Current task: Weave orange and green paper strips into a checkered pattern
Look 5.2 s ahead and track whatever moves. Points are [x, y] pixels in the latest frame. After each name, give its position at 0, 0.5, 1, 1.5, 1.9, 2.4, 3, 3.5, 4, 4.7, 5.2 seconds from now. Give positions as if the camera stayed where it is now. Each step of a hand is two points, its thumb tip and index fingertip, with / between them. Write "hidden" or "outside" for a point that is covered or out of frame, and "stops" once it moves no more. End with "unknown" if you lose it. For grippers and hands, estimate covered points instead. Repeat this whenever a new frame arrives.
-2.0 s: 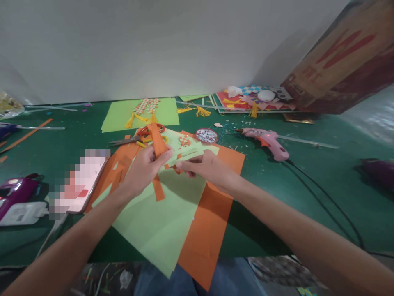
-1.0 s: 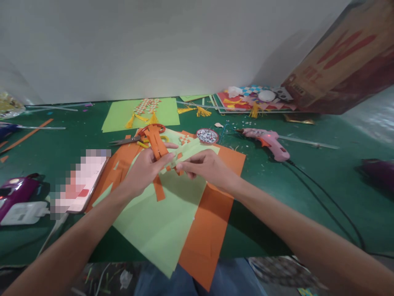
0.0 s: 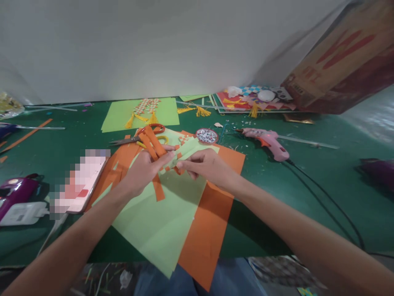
orange and green paper strip weave: [171, 159] [171, 162] [173, 166] [177, 167] [177, 166] [176, 161] [176, 159] [172, 152] [173, 154] [173, 155] [173, 157]
left hand: [175, 151]/[176, 151] [178, 157]/[175, 166] unknown
right hand: [173, 165]/[193, 178] [189, 141]/[195, 154] [183, 154]/[188, 162] [184, 154]/[190, 160] [189, 148]/[191, 153] [186, 152]/[186, 146] [185, 151]/[187, 142] [187, 154]/[183, 138] [183, 158]/[182, 136] [180, 163]/[175, 144] [187, 160]/[177, 154]

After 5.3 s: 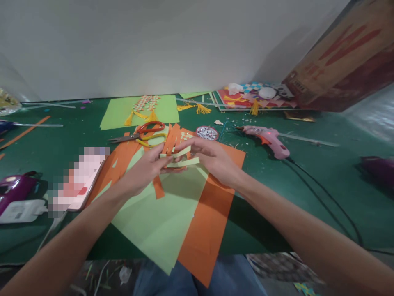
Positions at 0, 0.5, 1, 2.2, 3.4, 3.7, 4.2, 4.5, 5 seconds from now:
left hand: [178, 157]/[183, 151] [176, 166]/[181, 141] [177, 165]/[180, 140] [186, 169]/[175, 132] [174, 159]/[169, 125] [177, 162]/[173, 127] [183, 163]/[176, 131] [178, 157]/[174, 128] [183, 165]/[184, 135]
right hand: [189, 157]/[176, 151] [193, 157]/[183, 153] [182, 158]/[181, 155] [187, 161]/[181, 131] [178, 157]/[183, 150] [178, 160]/[175, 160] [173, 161]/[175, 163] [175, 156]/[183, 160] [180, 153]/[194, 162]

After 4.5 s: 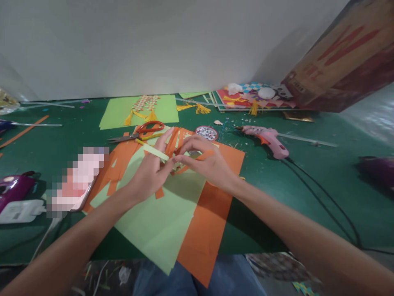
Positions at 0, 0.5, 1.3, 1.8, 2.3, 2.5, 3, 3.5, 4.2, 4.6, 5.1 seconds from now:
orange and green paper strip weave: [173, 156] [176, 159] [177, 159] [169, 148] [171, 150] [170, 150] [170, 152] [171, 150] [174, 155] [178, 151] [176, 152]
left hand: [178, 157]/[174, 128] [182, 164]/[184, 135] [183, 169]/[176, 132] [172, 151]/[161, 125] [175, 153]/[160, 125] [175, 153]/[162, 126] [173, 151]/[163, 125] [176, 155]/[163, 125] [179, 160]/[166, 129] [176, 156]/[167, 154] [184, 162]/[173, 131]
right hand: [175, 156]/[183, 159] [180, 153]/[193, 161] [176, 152]/[190, 159] [193, 141]/[195, 145] [175, 160]/[177, 158] [176, 158]/[179, 159] [176, 156]/[178, 162] [178, 152]/[186, 164] [175, 158]/[181, 161] [181, 147]/[189, 155] [180, 149]/[185, 158]

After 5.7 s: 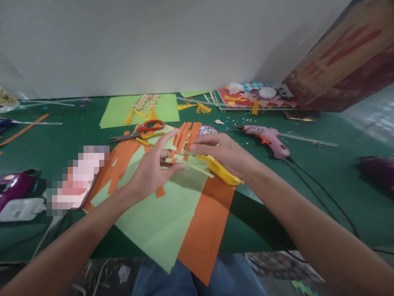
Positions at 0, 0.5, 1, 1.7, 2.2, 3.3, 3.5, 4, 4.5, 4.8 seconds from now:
orange and green paper strip weave: [179, 154] [178, 152] [180, 153] [182, 158] [182, 155] [180, 156] [178, 155] [181, 160] [184, 162] [187, 160]
left hand: [187, 165]/[179, 131] [181, 152]/[174, 129] [179, 153]/[174, 127] [183, 157]/[182, 138] [182, 152]/[181, 140] [185, 161]/[182, 142] [181, 157]/[177, 139] [186, 162]/[183, 138] [189, 170]/[186, 147] [189, 164]/[186, 147]
right hand: [187, 147]/[192, 152] [188, 150]/[189, 154] [179, 160]/[188, 164] [185, 160]/[189, 162] [182, 150]/[193, 156] [180, 149]/[190, 158] [179, 154]/[186, 162] [179, 161]/[188, 163] [179, 157]/[183, 156] [181, 152]/[188, 156]

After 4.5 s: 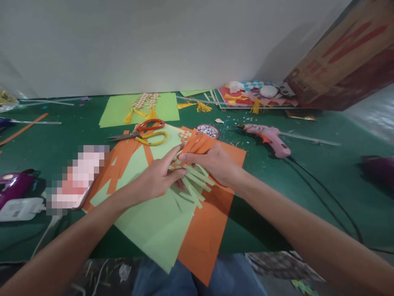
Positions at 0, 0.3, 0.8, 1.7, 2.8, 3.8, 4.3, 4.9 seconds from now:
orange and green paper strip weave: [184, 162] [186, 159] [184, 155] [184, 157] [183, 151] stops
left hand: [189, 169]/[186, 146] [189, 164]/[186, 146] [185, 159]/[180, 169] [182, 154]/[177, 167] [179, 156]/[174, 148] [175, 154]/[178, 149] [175, 153]/[176, 151] [178, 154]/[178, 143]
right hand: [179, 157]/[182, 156] [181, 151]/[188, 156] [181, 151]/[196, 157] [178, 153]/[204, 159] [186, 149]/[188, 153] [188, 147]/[191, 151] [187, 147]/[191, 151] [185, 149]/[192, 153]

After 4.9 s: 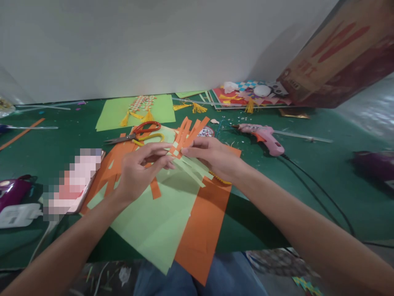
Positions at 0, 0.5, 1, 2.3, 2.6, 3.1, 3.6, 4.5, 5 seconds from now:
left hand: [172, 157]/[172, 146] [172, 156]/[171, 148] [169, 150]/[167, 144] [169, 150]/[169, 141] [168, 150]/[171, 144] [171, 152]/[172, 147] [171, 152]/[172, 146] [172, 158]/[181, 150] [170, 157]/[178, 151]
right hand: [179, 151]/[186, 154] [177, 150]/[182, 153] [174, 158]/[186, 162] [174, 154]/[184, 160] [173, 155]/[185, 161] [177, 151]/[189, 157] [178, 148]/[196, 155] [180, 151]/[192, 154] [178, 151]/[193, 154]

